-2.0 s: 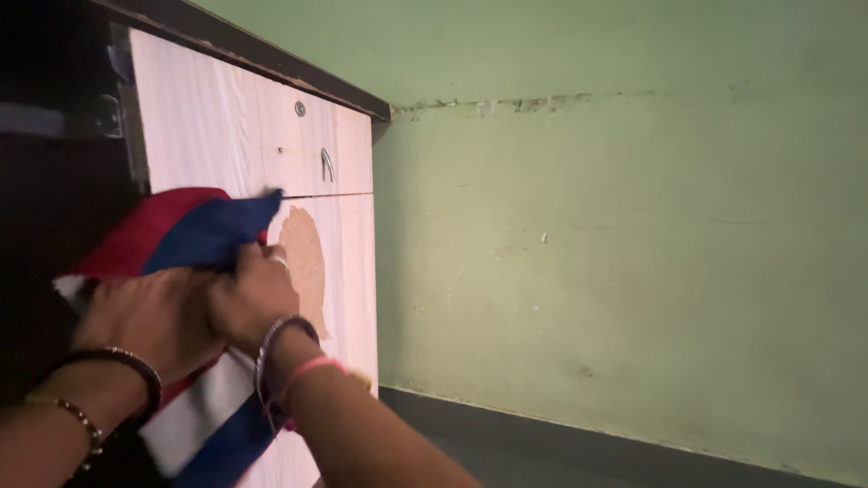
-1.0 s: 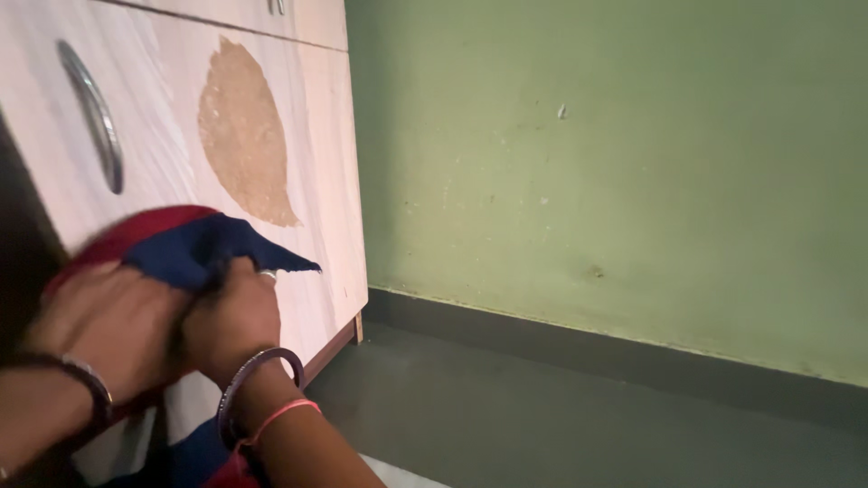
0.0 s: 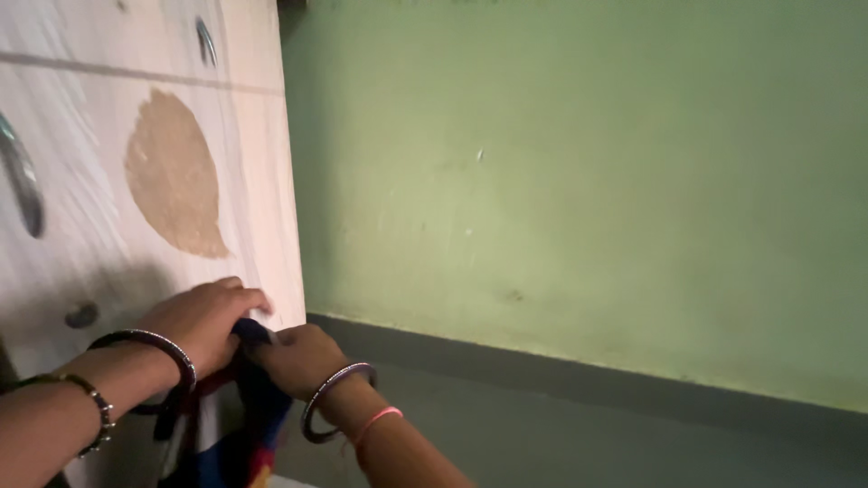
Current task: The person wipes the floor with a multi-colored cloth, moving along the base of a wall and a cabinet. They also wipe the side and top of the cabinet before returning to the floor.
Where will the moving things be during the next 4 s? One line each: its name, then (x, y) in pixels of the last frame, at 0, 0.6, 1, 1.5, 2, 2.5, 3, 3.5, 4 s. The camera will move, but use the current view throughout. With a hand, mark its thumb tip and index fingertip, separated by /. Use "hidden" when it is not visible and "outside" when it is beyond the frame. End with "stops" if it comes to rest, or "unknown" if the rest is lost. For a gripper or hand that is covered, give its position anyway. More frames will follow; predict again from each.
multi-colored striped cloth: (237, 400) (320, 395) (376, 454) (405, 452) (400, 455) (404, 455) (405, 458) (398, 464) (406, 450)
left hand: (225, 333)/(263, 308) (298, 320)/(306, 319) (367, 390)/(358, 376) (413, 416)/(405, 394) (414, 416)/(406, 394) (407, 422)/(402, 402) stops
right hand: (254, 350)/(273, 368) (346, 316)/(361, 314) (415, 388)/(440, 368) (417, 416)/(421, 390) (416, 416)/(420, 389) (429, 415)/(426, 399) (421, 417)/(424, 395) stops

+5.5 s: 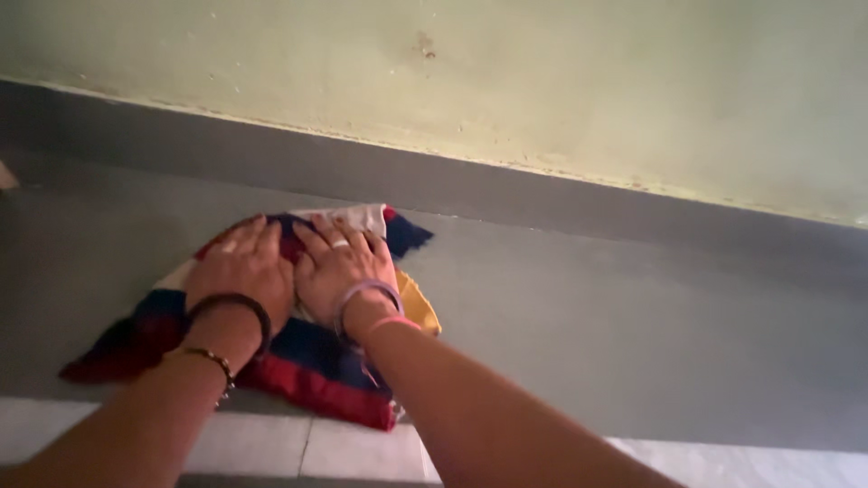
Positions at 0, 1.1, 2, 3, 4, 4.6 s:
multi-colored striped cloth: (285, 314) (291, 301) (287, 339) (278, 315) (270, 361) (256, 299)
left hand: (279, 257)/(270, 221) (273, 236)/(252, 207) (275, 273)/(254, 234) (260, 253)/(238, 223) (256, 294)/(235, 254) (239, 237)/(217, 204)
right hand: (303, 255)/(301, 220) (302, 233)/(297, 208) (302, 266)/(304, 235) (287, 254)/(281, 224) (285, 291)/(286, 250) (268, 234)/(264, 201)

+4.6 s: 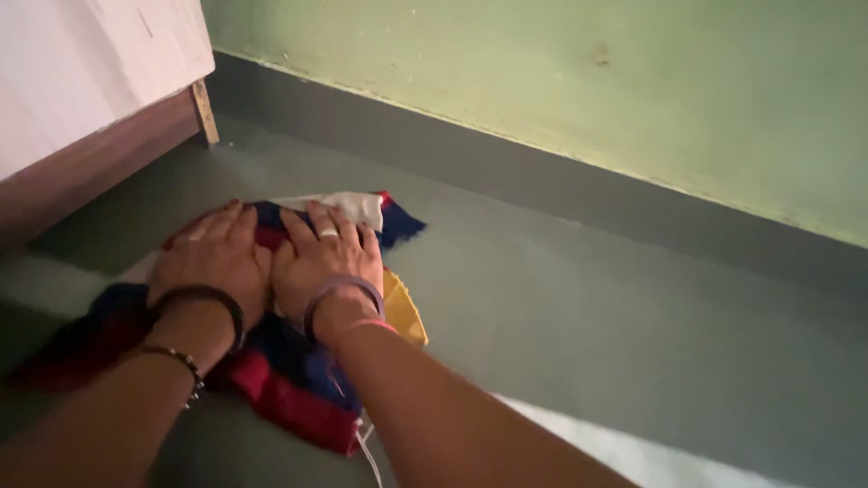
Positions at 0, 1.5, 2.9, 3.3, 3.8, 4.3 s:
multi-colored striped cloth: (264, 314) (280, 322) (298, 271) (297, 247) (304, 257) (306, 264)
left hand: (260, 244)/(246, 205) (279, 258)/(269, 217) (308, 211)/(296, 180) (318, 189)/(314, 153) (320, 193)/(319, 164) (321, 201)/(320, 175)
right hand: (283, 247)/(289, 208) (292, 254)/(302, 209) (322, 215)/(333, 184) (319, 187)/(339, 155) (331, 202)/(343, 172) (326, 206)/(342, 180)

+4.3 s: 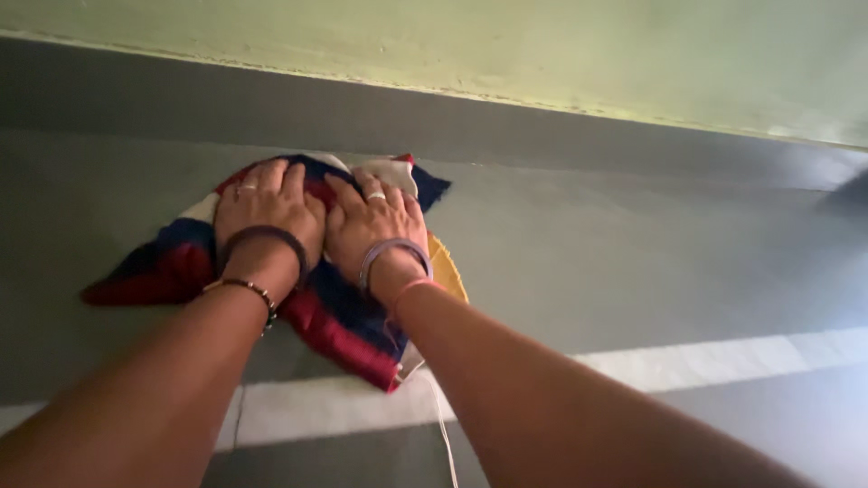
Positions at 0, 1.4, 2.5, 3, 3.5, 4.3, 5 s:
multi-colored striped cloth: (315, 264) (324, 265) (320, 286) (294, 234) (265, 269) (320, 287) (330, 201)
left hand: (309, 195)/(294, 165) (312, 200)/(294, 171) (310, 216)/(288, 176) (282, 168)/(257, 132) (240, 198)/(215, 160) (308, 212)/(275, 166) (315, 140)/(295, 104)
right hand: (332, 204)/(334, 171) (346, 207)/(335, 172) (343, 217)/(335, 172) (318, 165)/(309, 128) (287, 194)/(277, 153) (339, 212)/(333, 169) (348, 138)/(341, 103)

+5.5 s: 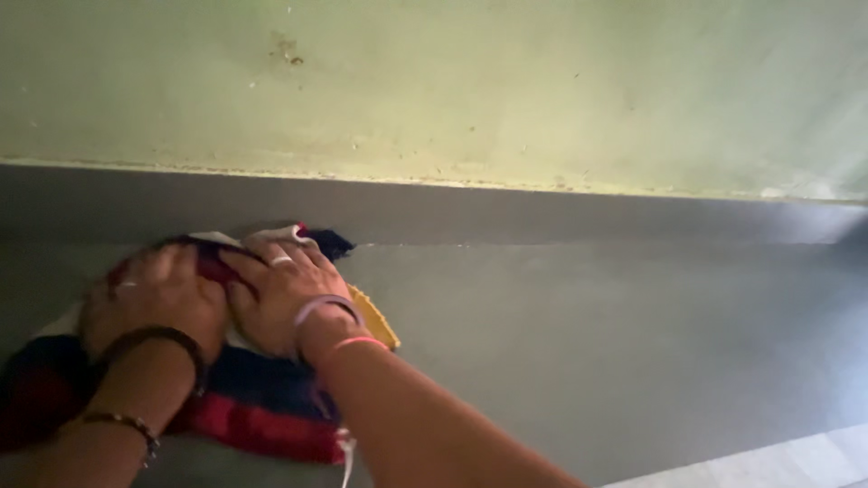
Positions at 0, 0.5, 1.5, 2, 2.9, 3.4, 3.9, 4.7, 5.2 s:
multi-colored striped cloth: (224, 346) (260, 336) (60, 223) (77, 229) (363, 282) (386, 325) (393, 372) (362, 371) (366, 374)
left hand: (206, 275)/(181, 239) (245, 247)/(218, 233) outside (34, 266)/outside (323, 245)/(253, 245) (360, 299)/(359, 257) (367, 341)/(370, 285) (331, 293)/(326, 253) (373, 435)/(362, 351)
right hand: (233, 286)/(230, 248) (309, 256)/(327, 226) (34, 273)/outside (74, 259)/(60, 214) (396, 306)/(395, 295) (396, 307)/(393, 284) (408, 332)/(409, 299) (452, 294)/(462, 266) (400, 350)/(433, 306)

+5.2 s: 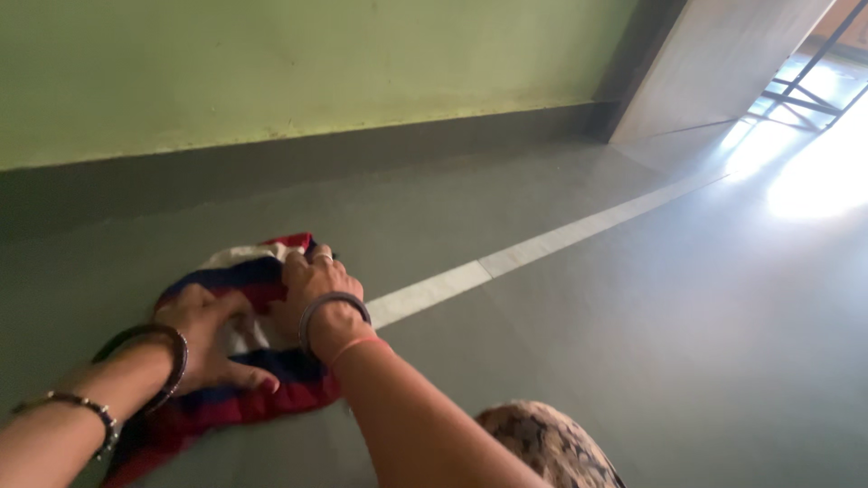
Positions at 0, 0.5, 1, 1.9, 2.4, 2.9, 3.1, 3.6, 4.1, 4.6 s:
multi-colored striped cloth: (244, 346) (240, 320) (233, 325) (209, 282) (243, 338) (270, 283) (270, 285) (269, 302) (241, 324) (224, 304)
left hand: (262, 388)/(239, 331) (234, 385)/(232, 363) (240, 243)/(220, 232) (219, 295)/(217, 252) (208, 303)/(190, 282) (264, 284)/(261, 235) (269, 269)/(261, 228) (265, 290)/(260, 243) (231, 307)/(222, 268) (228, 279)/(232, 242)
right hand: (267, 318)/(290, 277) (250, 398)/(268, 342) (278, 266)/(305, 256) (337, 231)/(342, 231) (317, 258)/(319, 241) (283, 243)/(298, 208) (281, 241)/(287, 208) (276, 257)/(287, 229) (252, 275)/(264, 246) (247, 256)/(261, 226)

